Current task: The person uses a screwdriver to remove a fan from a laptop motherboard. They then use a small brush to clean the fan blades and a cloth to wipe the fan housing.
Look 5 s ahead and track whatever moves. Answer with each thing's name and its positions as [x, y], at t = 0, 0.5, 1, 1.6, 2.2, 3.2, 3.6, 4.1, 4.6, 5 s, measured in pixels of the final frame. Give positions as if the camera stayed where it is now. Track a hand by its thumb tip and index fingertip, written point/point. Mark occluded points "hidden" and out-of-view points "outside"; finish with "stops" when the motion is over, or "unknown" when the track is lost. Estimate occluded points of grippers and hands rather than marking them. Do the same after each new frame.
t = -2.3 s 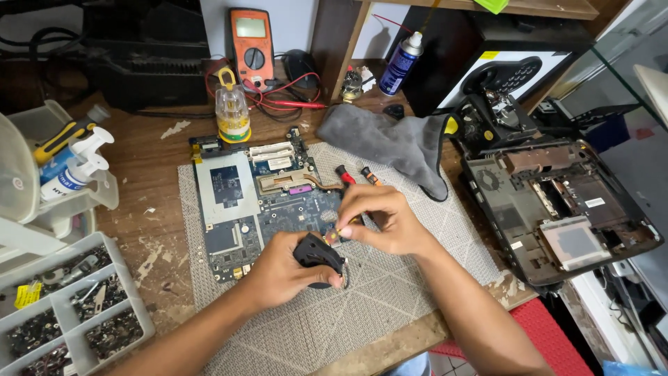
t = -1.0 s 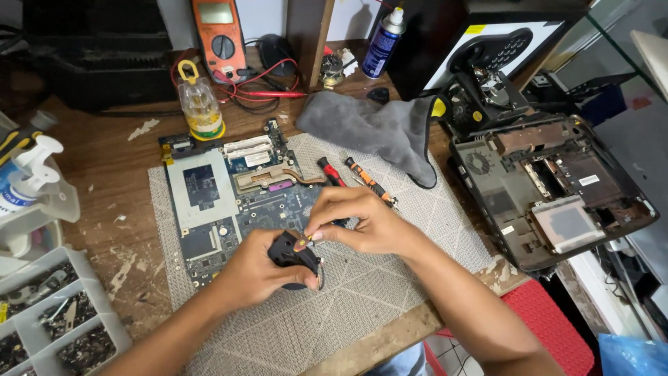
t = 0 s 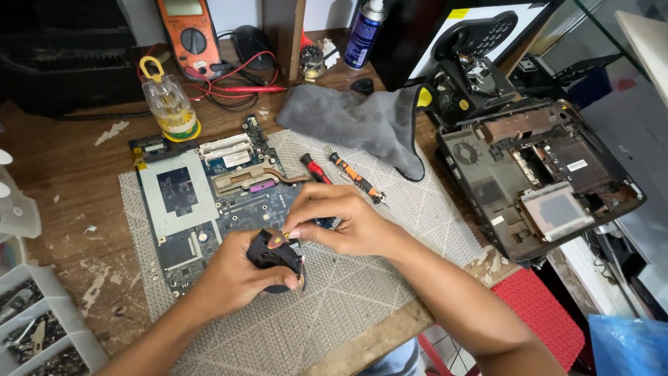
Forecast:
black laptop cooling fan: [274, 260] [276, 262] [274, 262] [279, 263] [273, 253] [268, 240] [271, 241] [272, 240] [271, 241] [282, 249]
small yellow-handled brush: [292, 233] [294, 234] [300, 232] [300, 234] [302, 221] [333, 212] [331, 218] [326, 211] [333, 221] [321, 222]
left hand: [303, 283]/[294, 272] [307, 286]/[288, 270] [303, 291]/[286, 272] [307, 294]/[288, 269] [304, 286]/[295, 266] [283, 238]/[286, 225] [286, 239]/[282, 224] [287, 237]/[282, 228] [287, 240]/[281, 232] [300, 251]/[294, 239]
right hand: [293, 235]/[284, 230] [289, 240]/[280, 236] [293, 239]/[287, 235] [292, 246]/[286, 243] [293, 229]/[286, 225] [304, 221]/[301, 219] [304, 222]/[311, 226] [302, 219]/[307, 221] [302, 218]/[298, 216] [299, 228]/[293, 223]

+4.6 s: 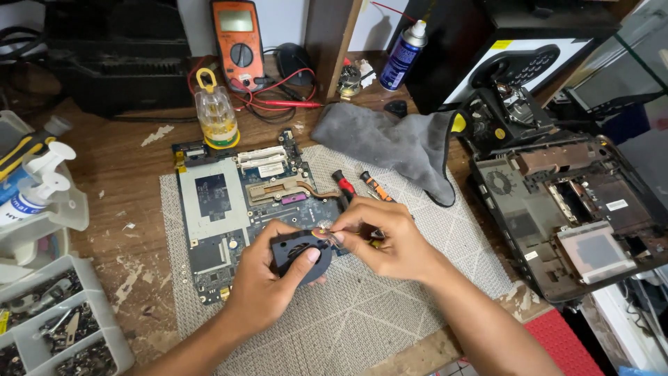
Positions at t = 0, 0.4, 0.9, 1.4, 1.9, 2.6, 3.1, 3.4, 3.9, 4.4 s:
black laptop cooling fan: [301, 256] [310, 265] [310, 263] [300, 260] [284, 250] [292, 255] [278, 247] [292, 252] [307, 259] [303, 258]
small yellow-handled brush: [365, 241] [354, 242] [369, 243] [336, 244] [361, 266] [363, 263] [353, 274] [358, 268] [339, 238] [369, 246]
left hand: [317, 256]/[310, 247] [328, 269]/[322, 255] [329, 273]/[326, 261] [319, 269]/[316, 254] [300, 254]/[295, 241] [309, 256]/[296, 250] [291, 242]/[275, 240] [307, 255]/[283, 247] [323, 273]/[295, 258] [319, 264]/[321, 246]
right hand: [334, 236]/[330, 233] [330, 246]/[326, 240] [345, 246]/[339, 240] [339, 248]/[335, 244] [335, 251]/[340, 250] [336, 245]/[339, 244] [328, 255]/[336, 253] [335, 252]/[345, 249] [340, 243]/[339, 238] [341, 246]/[342, 241]

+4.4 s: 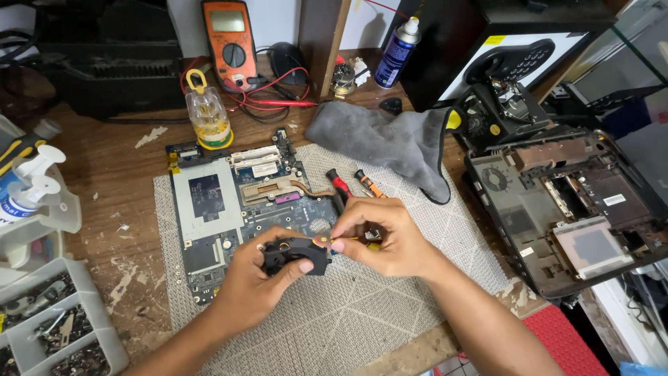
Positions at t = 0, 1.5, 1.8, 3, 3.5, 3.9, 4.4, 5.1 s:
black laptop cooling fan: [295, 257] [295, 260] [287, 249] [281, 240] [275, 237] [284, 242] [274, 237] [269, 233]
small yellow-handled brush: [360, 244] [335, 233] [321, 245] [325, 239] [326, 219] [346, 261] [357, 258] [309, 252]
left hand: [311, 263]/[314, 245] [314, 271]/[316, 254] [301, 258]/[302, 240] [290, 239]/[276, 227] [286, 235]/[269, 230] [296, 243]/[282, 232] [285, 234]/[266, 228] [275, 226]/[270, 199]
right hand: [332, 245]/[333, 240] [335, 237]/[344, 239] [327, 249]/[340, 250] [325, 241]/[334, 243] [329, 221]/[336, 227] [320, 234]/[325, 239] [327, 219]/[334, 229] [317, 255]/[314, 250]

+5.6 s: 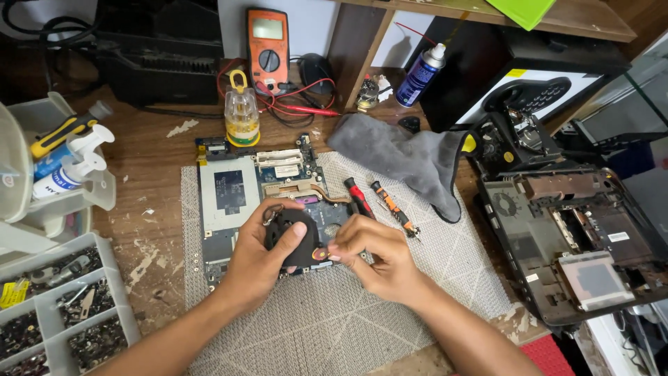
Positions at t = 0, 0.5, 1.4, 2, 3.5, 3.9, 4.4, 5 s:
black laptop cooling fan: [292, 237] [291, 234] [291, 227] [297, 234] [299, 239] [297, 240] [301, 244] [309, 234]
small yellow-handled brush: [328, 253] [352, 223] [361, 279] [332, 229] [356, 253] [346, 243] [396, 204] [443, 234]
left hand: [304, 227]/[300, 214] [301, 223]/[298, 212] [299, 222]/[291, 204] [315, 237]/[299, 225] [299, 237]/[298, 218] [297, 235]/[298, 220] [307, 238]/[301, 224] [310, 258]/[299, 192]
right hand: [332, 257]/[333, 256] [352, 233]/[355, 233] [340, 248]/[341, 246] [335, 235]/[338, 239] [358, 250]/[351, 249] [350, 245]/[345, 243] [381, 204]/[382, 204] [409, 180]/[428, 175]

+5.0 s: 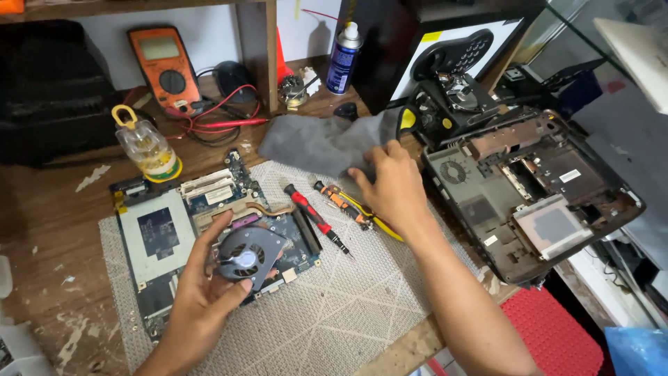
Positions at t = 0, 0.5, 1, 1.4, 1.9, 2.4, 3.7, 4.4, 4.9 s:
black laptop cooling fan: [248, 258] [247, 250] [257, 270] [259, 277] [259, 274] [267, 277] [264, 273] [253, 267] [257, 268]
gray and yellow microfiber cloth: [334, 144] [342, 166] [323, 261] [318, 261] [314, 258] [312, 259] [311, 247] [312, 261] [315, 258]
left hand: [253, 284]/[229, 216] [266, 290]/[235, 215] [277, 303]/[249, 242] [282, 310]/[253, 250] [281, 313]/[255, 229] [282, 318]/[268, 238] [281, 320]/[272, 241] [267, 310]/[249, 231] [270, 314]/[256, 235]
right hand: [350, 172]/[369, 162] [391, 150]/[398, 156] [335, 243]/[344, 237] [286, 261]/[284, 243] [283, 265]/[274, 258] [287, 251]/[278, 243] [278, 303]/[266, 298] [297, 289]/[286, 289] [287, 285]/[277, 285]

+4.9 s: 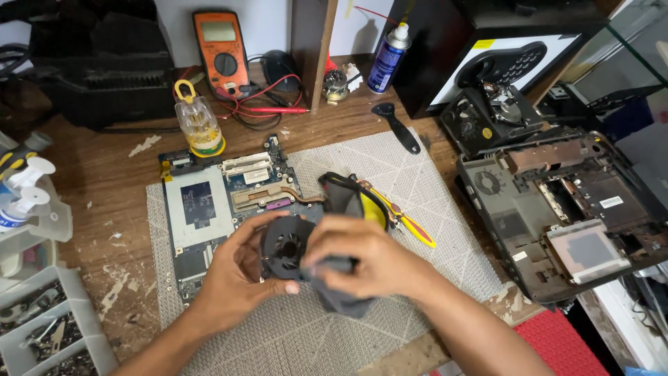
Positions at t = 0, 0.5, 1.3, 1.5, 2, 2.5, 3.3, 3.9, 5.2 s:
black laptop cooling fan: [287, 249] [290, 257] [290, 262] [292, 263] [297, 262] [298, 262] [297, 259] [303, 274] [298, 256]
left hand: [296, 294]/[288, 217] [299, 302]/[292, 223] [304, 302]/[287, 232] [304, 301]/[286, 232] [308, 295]/[294, 234] [306, 295]/[296, 233] [310, 297]/[294, 229] [316, 313]/[311, 236] [303, 293]/[317, 241]
right hand: [316, 268]/[306, 266] [325, 228]/[316, 227] [335, 234]/[328, 226] [329, 242]/[318, 227] [327, 236]/[317, 228] [327, 236]/[318, 229] [332, 229]/[329, 220] [311, 261]/[310, 254] [310, 285]/[312, 274]

